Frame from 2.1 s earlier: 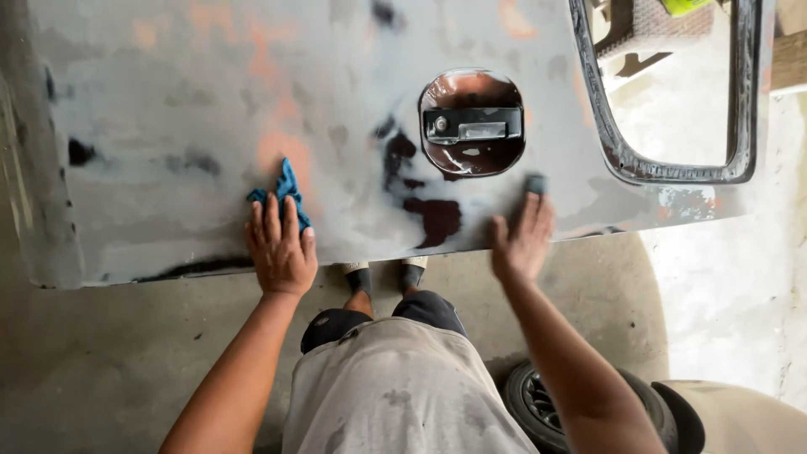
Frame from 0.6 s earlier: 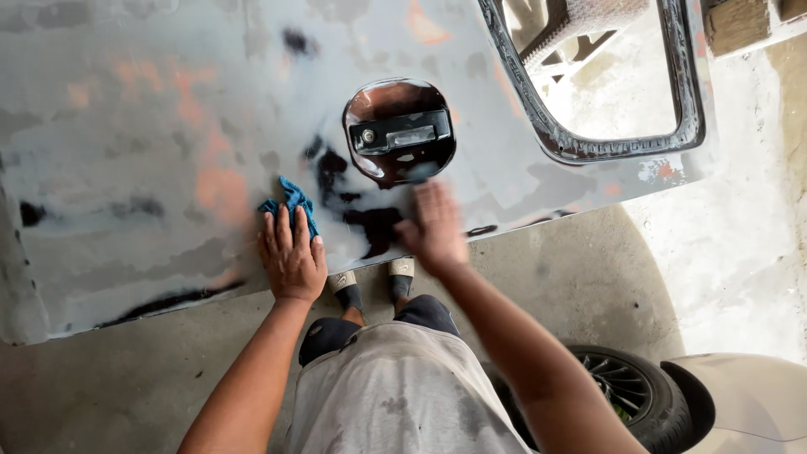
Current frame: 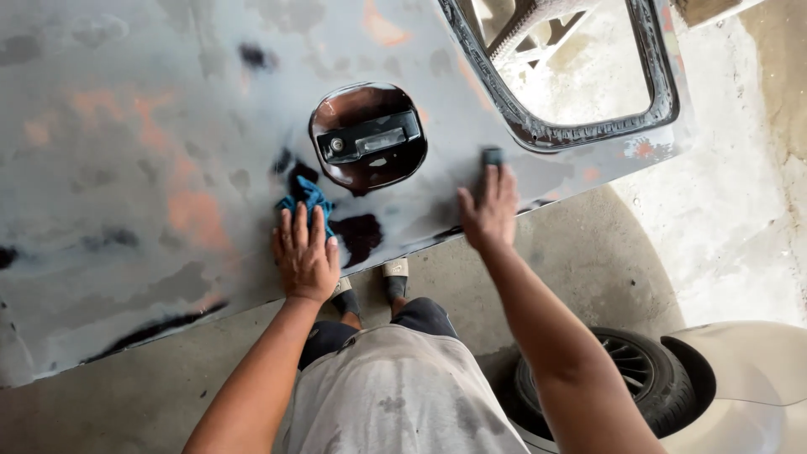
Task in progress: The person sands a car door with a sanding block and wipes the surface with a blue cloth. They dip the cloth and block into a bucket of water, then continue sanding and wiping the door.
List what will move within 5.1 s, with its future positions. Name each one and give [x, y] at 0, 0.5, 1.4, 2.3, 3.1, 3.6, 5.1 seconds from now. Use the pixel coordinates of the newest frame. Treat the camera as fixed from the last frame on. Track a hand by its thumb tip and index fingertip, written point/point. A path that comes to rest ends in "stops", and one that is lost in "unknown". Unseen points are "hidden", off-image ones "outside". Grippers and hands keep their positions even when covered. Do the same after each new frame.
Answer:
blue cloth: [306, 206] [306, 208] [310, 195] [312, 199] [170, 237] [152, 242] [185, 53]
dark sanding block: [492, 170] [489, 163] [465, 161] [368, 227] [266, 251] [229, 271] [303, 33]
left hand: [333, 239]/[317, 206] [328, 242]/[313, 209] [341, 229]/[319, 198] [336, 235]/[318, 203] [197, 271]/[173, 239] [181, 276]/[158, 245] [223, 93]/[194, 52]
right hand: [461, 190]/[495, 165] [462, 188]/[490, 158] [439, 195]/[466, 156] [374, 268]/[364, 226] [276, 300]/[266, 254] [232, 321]/[231, 273] [289, 90]/[304, 45]

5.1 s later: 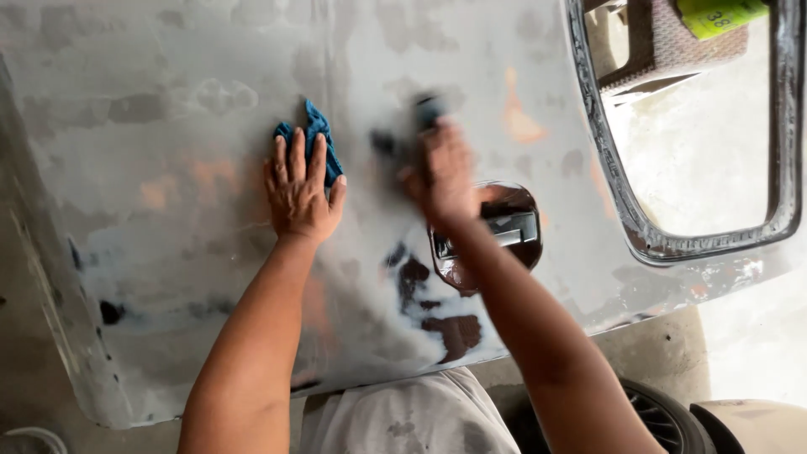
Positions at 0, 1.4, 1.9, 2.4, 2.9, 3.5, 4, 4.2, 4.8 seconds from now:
blue cloth: [311, 139] [309, 142] [336, 97] outside [237, 119] [252, 159] stops
dark sanding block: [431, 121] [330, 87] [461, 76] [488, 71] [488, 74] [307, 154] [366, 94] [360, 120] [311, 127]
left hand: [342, 181]/[321, 138] [339, 178]/[316, 137] [375, 142]/[354, 99] [386, 8]/outside [273, 161]/[243, 125] [283, 195]/[259, 161] stops
right hand: [405, 176]/[429, 133] [342, 146]/[330, 97] [434, 125]/[458, 83] [445, 113]/[481, 74] [443, 115]/[482, 75] [328, 203]/[317, 157] [351, 155]/[364, 106] [363, 176]/[362, 130] [326, 181]/[320, 136]

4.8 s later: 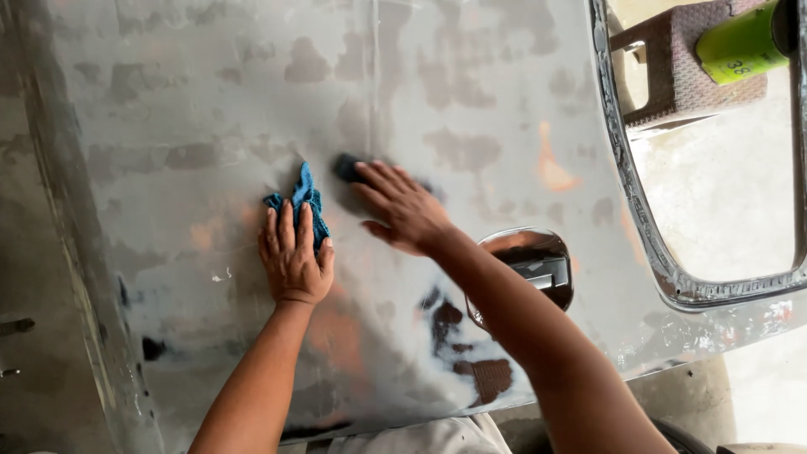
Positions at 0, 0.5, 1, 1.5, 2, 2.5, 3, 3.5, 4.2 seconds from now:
blue cloth: [300, 202] [302, 203] [306, 201] [326, 309] [393, 378] [452, 381] [592, 342] [596, 334] [596, 342]
dark sanding block: [356, 173] [389, 136] [573, 172] [401, 314] [464, 390] [530, 374] [732, 329] [667, 343] [581, 368]
left hand: [328, 239]/[305, 204] [331, 240]/[307, 205] [333, 239]/[312, 204] [348, 346]/[334, 310] [403, 416]/[404, 383] [457, 421]/[463, 387] [596, 379]/[602, 344] [596, 372]/[602, 342] [584, 367]/[575, 341]
right hand: [368, 224]/[364, 181] [390, 186]/[391, 147] [536, 194]/[566, 172] [418, 347]/[403, 321] [451, 430]/[461, 396] [509, 403]/[537, 374] [701, 345]/[725, 325] [670, 375]/[666, 351] [600, 379]/[593, 359]

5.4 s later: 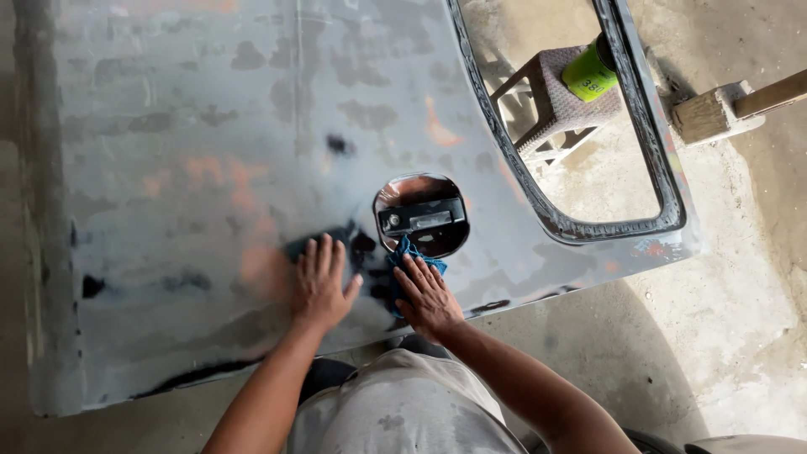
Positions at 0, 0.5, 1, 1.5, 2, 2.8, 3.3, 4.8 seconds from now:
blue cloth: [415, 265] [325, 258] [237, 286] [228, 287] [160, 282] [140, 303] [104, 230] outside
dark sanding block: [318, 246] [179, 273] [132, 280] [113, 270] [68, 224] [66, 171] [55, 101] outside
left hand: [356, 274]/[333, 238] [221, 308]/[204, 271] [175, 324]/[161, 285] [141, 315]/[139, 273] [69, 275]/[87, 235] [50, 219]/[79, 185] [25, 138]/[64, 112] outside
right hand: [399, 303]/[398, 267] [296, 288]/[307, 252] [211, 331]/[215, 293] [195, 314]/[210, 279] [123, 300]/[153, 271] [110, 304]/[144, 289] [77, 224]/[119, 217] outside

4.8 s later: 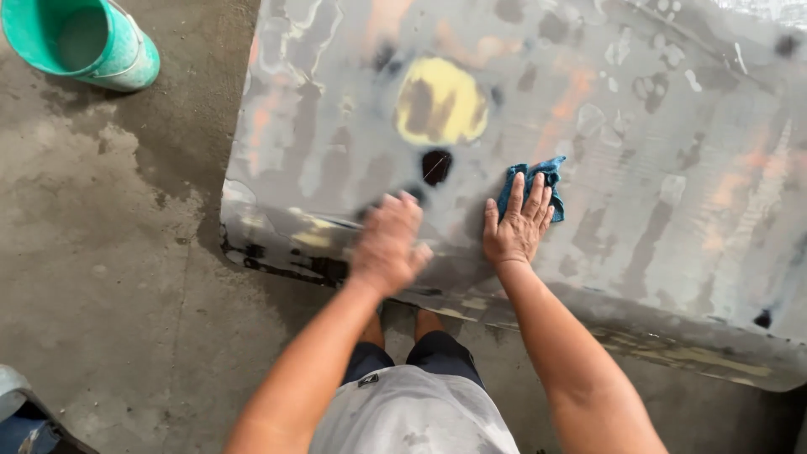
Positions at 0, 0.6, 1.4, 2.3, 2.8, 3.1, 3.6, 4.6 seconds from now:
blue cloth: [533, 188] [529, 189] [530, 192] [529, 191] [530, 190] [530, 189] [525, 176] [237, 188]
dark sanding block: [391, 206] [442, 222] [306, 181] [377, 218] [385, 170] [361, 124] [415, 169] [137, 247]
left hand: [428, 249]/[413, 200] [456, 274]/[460, 228] [344, 205]/[320, 171] [400, 253]/[384, 210] [416, 207]/[395, 167] [393, 158]/[367, 118] [423, 198]/[421, 165] [145, 259]/[130, 241]
right hand: [491, 202]/[523, 174] [489, 217]/[510, 182] [490, 220]/[512, 184] [489, 218]/[512, 183] [490, 218]/[513, 183] [490, 218]/[512, 183] [495, 207]/[510, 172] [239, 214]/[228, 192]

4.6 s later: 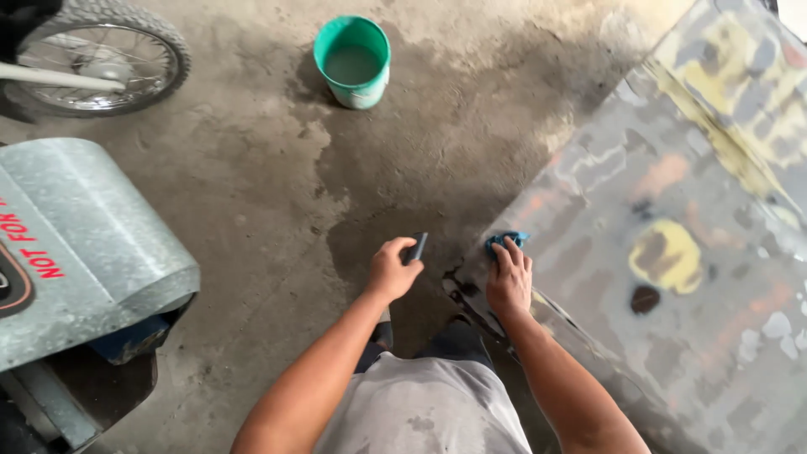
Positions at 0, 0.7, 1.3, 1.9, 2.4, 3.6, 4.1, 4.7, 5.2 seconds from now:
blue cloth: [506, 243] [350, 131] [362, 42] outside outside hidden hidden hidden [352, 57]
dark sanding block: [415, 248] [344, 149] [350, 57] outside outside [351, 55] [345, 67] [345, 73] [343, 75]
left hand: [417, 260]/[412, 242] [354, 145]/[350, 133] [361, 58]/[360, 49] outside outside [354, 57]/[347, 55] [348, 70]/[340, 68] [346, 76]/[339, 74] [346, 78]/[338, 74]
right hand: [496, 262]/[496, 242] [354, 130]/[348, 115] [364, 44]/[360, 26] outside outside [389, 34]/[390, 32] [364, 62]/[368, 58] [372, 98]/[360, 86] [360, 48]/[361, 49]

